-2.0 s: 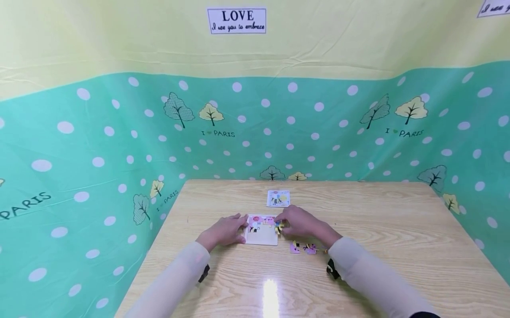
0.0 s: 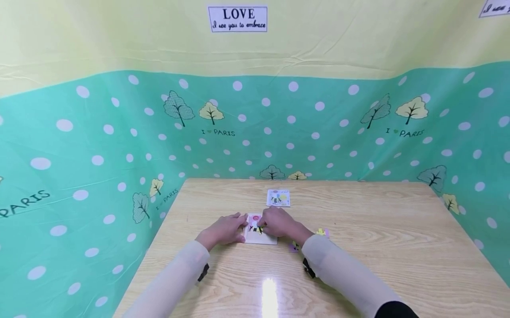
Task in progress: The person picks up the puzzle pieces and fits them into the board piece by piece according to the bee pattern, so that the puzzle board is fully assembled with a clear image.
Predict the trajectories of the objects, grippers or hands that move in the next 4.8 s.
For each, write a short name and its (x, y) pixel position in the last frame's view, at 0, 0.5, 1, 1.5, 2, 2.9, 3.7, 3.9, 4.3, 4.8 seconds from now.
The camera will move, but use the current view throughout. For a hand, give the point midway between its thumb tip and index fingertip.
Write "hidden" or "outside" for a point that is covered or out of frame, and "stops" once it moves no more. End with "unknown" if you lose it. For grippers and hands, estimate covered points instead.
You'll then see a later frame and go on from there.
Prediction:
yellow bee face puzzle piece: (322, 232) (322, 232) (322, 232) (322, 232) (322, 232) (322, 232) (321, 232) (320, 231) (319, 231) (311, 230)
right hand: (259, 232) (261, 232) (266, 227) (278, 227) (291, 226) (314, 226) (319, 232) (319, 232) (321, 234) (309, 231)

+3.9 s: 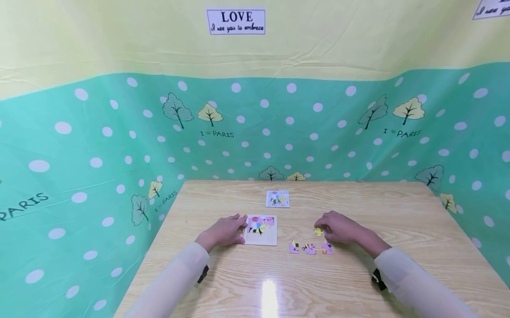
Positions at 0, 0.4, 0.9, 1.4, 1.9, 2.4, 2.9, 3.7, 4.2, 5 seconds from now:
yellow bee face puzzle piece: (320, 231) (318, 231) (310, 230) (296, 227) (284, 227) (271, 228) stops
right hand: (319, 232) (320, 234) (308, 232) (295, 228) (282, 228) (270, 229) (270, 233) (266, 231) (266, 232) (285, 237)

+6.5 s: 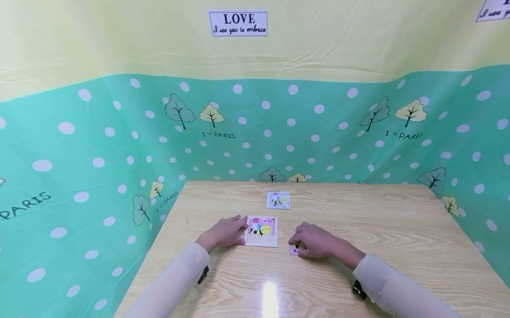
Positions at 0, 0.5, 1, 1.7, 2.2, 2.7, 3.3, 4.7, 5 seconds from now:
pink corner puzzle piece with bee tail: (294, 249) (292, 250) (282, 245) (261, 238) (254, 236) stops
right hand: (292, 250) (290, 252) (279, 247) (257, 241) (250, 240) (249, 240) (249, 240) (258, 237) (264, 234)

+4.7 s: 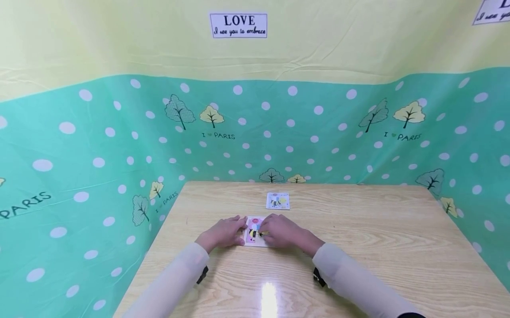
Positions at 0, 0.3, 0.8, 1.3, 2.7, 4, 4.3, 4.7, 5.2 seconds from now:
pink edge puzzle piece with bee legs: hidden (309, 252) (309, 252) (309, 252) (309, 250) (288, 241) (281, 239) (270, 238) (261, 238)
right hand: (258, 238) (263, 234) (274, 235) (290, 241) (306, 253) (284, 244) (276, 241) (266, 242) (256, 241)

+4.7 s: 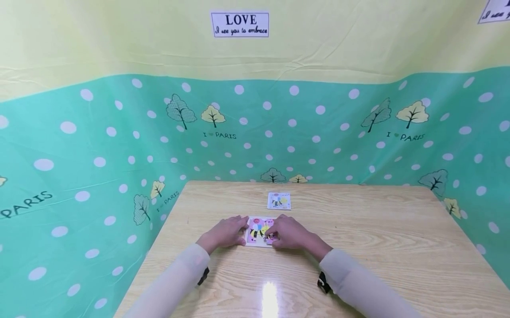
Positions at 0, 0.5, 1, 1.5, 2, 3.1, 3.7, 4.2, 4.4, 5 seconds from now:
pink edge puzzle piece with bee legs: (271, 238) (262, 238) stops
right hand: (267, 242) (257, 241) (254, 242) (258, 245) (271, 238) (309, 244) (322, 253) stops

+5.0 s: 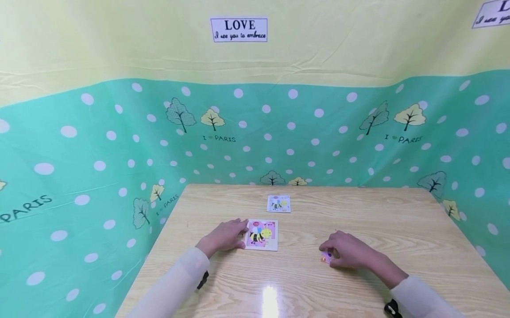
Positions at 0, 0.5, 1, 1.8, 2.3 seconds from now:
pink corner puzzle piece with orange mark: (327, 256) (323, 255) (316, 249) (289, 241) (274, 241)
right hand: (325, 258) (322, 258) (314, 252) (287, 244) (272, 244)

